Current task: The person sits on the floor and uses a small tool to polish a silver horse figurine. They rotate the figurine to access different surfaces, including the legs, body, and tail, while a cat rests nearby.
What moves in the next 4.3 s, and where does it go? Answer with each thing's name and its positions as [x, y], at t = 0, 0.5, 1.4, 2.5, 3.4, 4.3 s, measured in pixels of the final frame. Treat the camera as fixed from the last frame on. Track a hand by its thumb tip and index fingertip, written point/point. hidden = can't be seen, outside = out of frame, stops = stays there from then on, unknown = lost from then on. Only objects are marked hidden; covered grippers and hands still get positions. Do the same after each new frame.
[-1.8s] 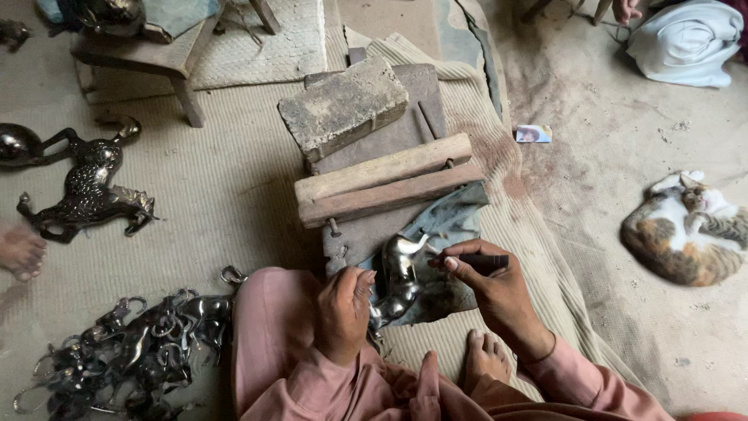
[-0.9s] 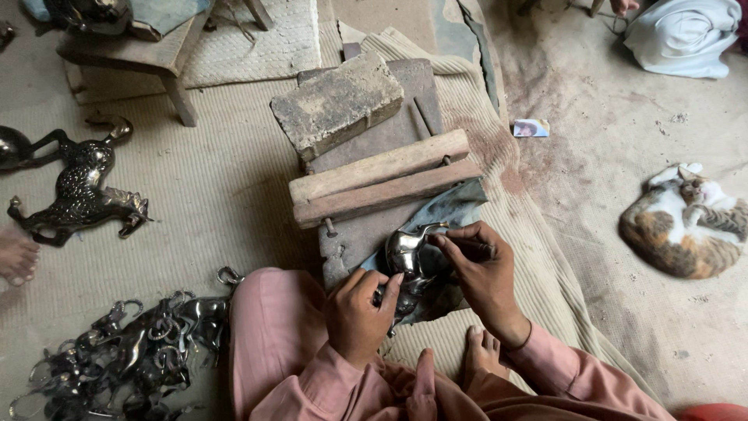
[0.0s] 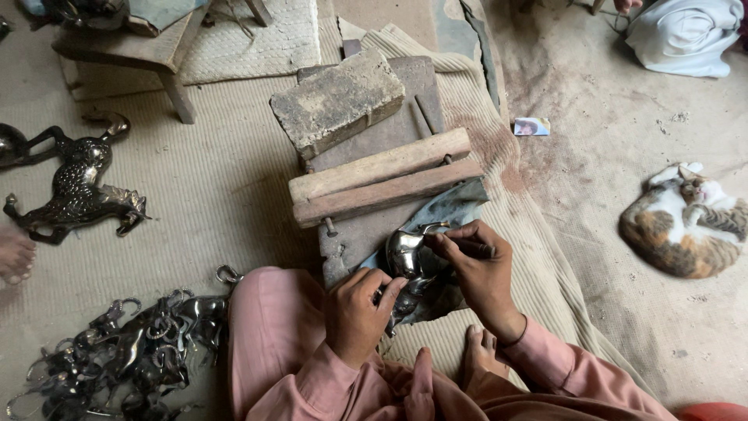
small dark-handled metal tool: [460, 243] [454, 258] [459, 258] [451, 255] [453, 266] [457, 273]
right hand: [440, 238]/[445, 241] [432, 251]/[435, 250] [433, 258]/[436, 252] [426, 259]/[435, 256] [433, 273]/[435, 268] [438, 287]/[435, 276]

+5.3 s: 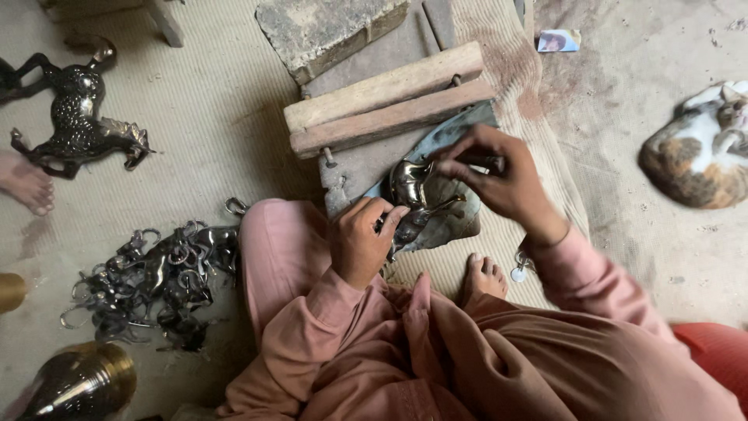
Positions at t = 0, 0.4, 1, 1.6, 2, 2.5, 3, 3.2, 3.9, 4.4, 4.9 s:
small dark-handled metal tool: [473, 161] [466, 180] [466, 175] [460, 189] [457, 194] [458, 191] [459, 191] [460, 191] [461, 204] [454, 192] [484, 209]
right hand: [444, 168]/[451, 160] [443, 172]/[453, 176] [441, 168]/[451, 174] [433, 183]/[443, 186] [434, 189]/[442, 190] [433, 196]/[444, 193] [435, 198]/[445, 193] [434, 196]/[443, 193] [444, 220]/[444, 210] [448, 216]/[444, 209] [461, 211]/[468, 207]

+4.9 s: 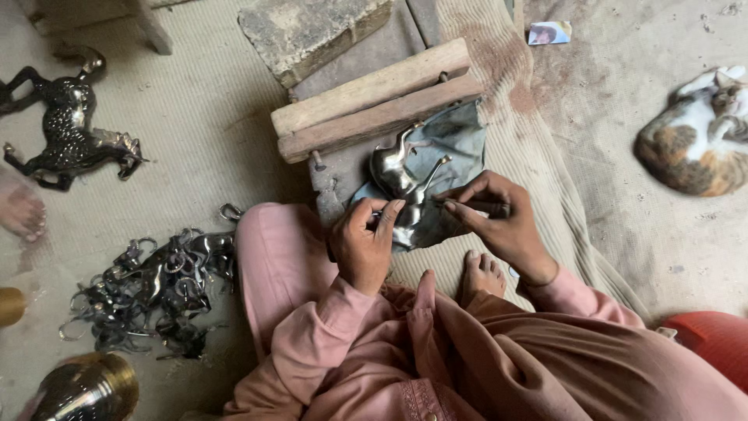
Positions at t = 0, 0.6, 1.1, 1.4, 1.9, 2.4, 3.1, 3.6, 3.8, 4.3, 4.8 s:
small dark-handled metal tool: [478, 206] [484, 193] [485, 194] [483, 201] [482, 214] [480, 222] [477, 207] [481, 198] [483, 198] [479, 215] [478, 218]
left hand: [399, 206]/[387, 215] [412, 218]/[411, 214] stops
right hand: [455, 209]/[462, 204] [462, 187]/[470, 189] [459, 190]/[473, 193] [461, 200]/[471, 203] [462, 207]/[471, 212] [461, 217]/[470, 222] [456, 204]/[468, 204] [457, 194]/[469, 197] [459, 198]/[468, 198] [458, 214]/[465, 214] [457, 214]/[467, 219]

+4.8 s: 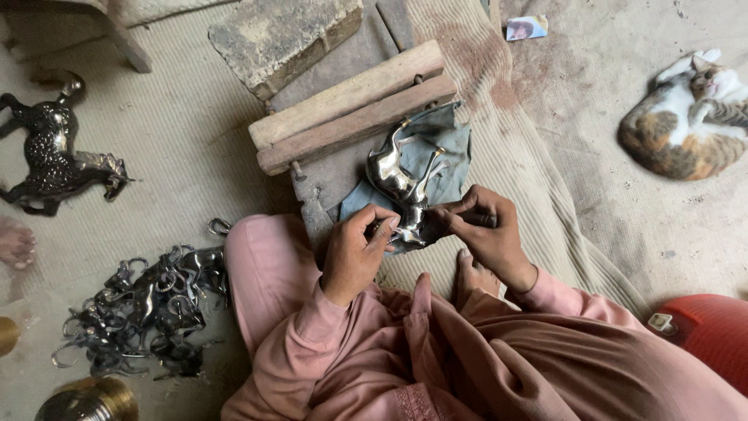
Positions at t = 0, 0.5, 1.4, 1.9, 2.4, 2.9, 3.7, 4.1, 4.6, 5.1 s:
shiny silver horned animal figurine: [401, 187] [400, 187] [399, 192] [403, 177] [402, 176] [403, 177] [402, 176] [403, 175] [405, 172] [417, 165]
small dark-handled metal tool: [466, 216] [461, 234] [464, 211] [432, 204] [423, 198] [425, 203] [428, 199] [429, 199] [439, 198] [467, 145]
left hand: [395, 219]/[396, 218] [394, 218]/[393, 217] [358, 203]/[363, 195] [362, 164]/[368, 154] [365, 167]/[370, 156] [366, 166]/[370, 158] [366, 165]/[370, 156] [364, 167]/[369, 158] [367, 166]/[370, 157] [417, 141]/[416, 113]
right hand: [445, 214]/[455, 218] [440, 229]/[448, 233] [444, 209]/[450, 210] [406, 207]/[411, 203] [400, 199]/[405, 198] [403, 205]/[411, 205] [407, 200]/[414, 199] [407, 203]/[417, 203] [412, 199]/[420, 199] [441, 131]/[451, 130]

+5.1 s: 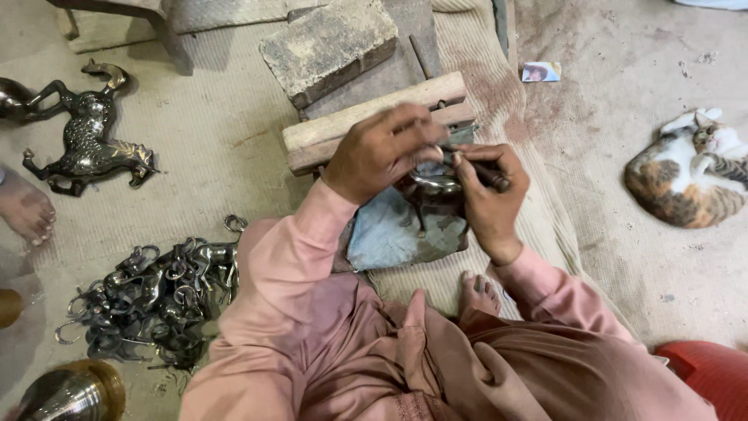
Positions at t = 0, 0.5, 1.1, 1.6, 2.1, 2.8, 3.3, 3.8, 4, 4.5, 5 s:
small dark-handled metal tool: [480, 171] [482, 187] [461, 186] [467, 179] [468, 179] [468, 171] [473, 171] [466, 188] [459, 189] [459, 187] [462, 183]
left hand: [435, 162]/[436, 137] [422, 200]/[394, 152] [427, 197]/[413, 145] [430, 195]/[418, 146] [429, 199]/[410, 146] stops
right hand: [457, 156]/[466, 155] [457, 170]/[467, 169] [439, 178]/[448, 168] [447, 172]/[454, 164] [446, 177]/[456, 166] [451, 182]/[452, 166] [463, 187]/[459, 171] [445, 182]/[449, 175] [438, 182]/[445, 175] [437, 179]/[447, 171] [439, 178]/[447, 168]

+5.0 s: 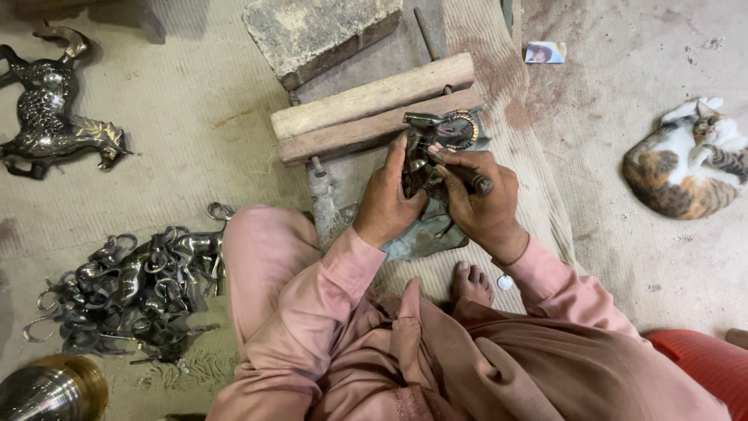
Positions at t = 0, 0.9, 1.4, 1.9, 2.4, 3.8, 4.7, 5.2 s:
shiny silver horned animal figurine: [422, 167] [429, 170] [431, 173] [433, 173] [420, 194] [412, 236] [407, 226] [411, 233]
small dark-handled metal tool: [464, 173] [470, 162] [474, 164] [502, 182] [501, 197] [483, 230] [473, 240] [484, 224]
left hand: [423, 187]/[406, 129] [425, 188]/[410, 128] [428, 189]/[413, 128] [421, 188]/[409, 141] [422, 213]/[406, 176] [411, 242]/[406, 218] [404, 223]/[401, 214] [406, 237]/[405, 216]
right hand: [439, 167]/[449, 158] [452, 175]/[451, 157] [458, 179]/[452, 162] [484, 186]/[493, 173] [477, 201]/[483, 189] [446, 227]/[465, 227] [441, 242]/[456, 236] [450, 216]/[465, 221]

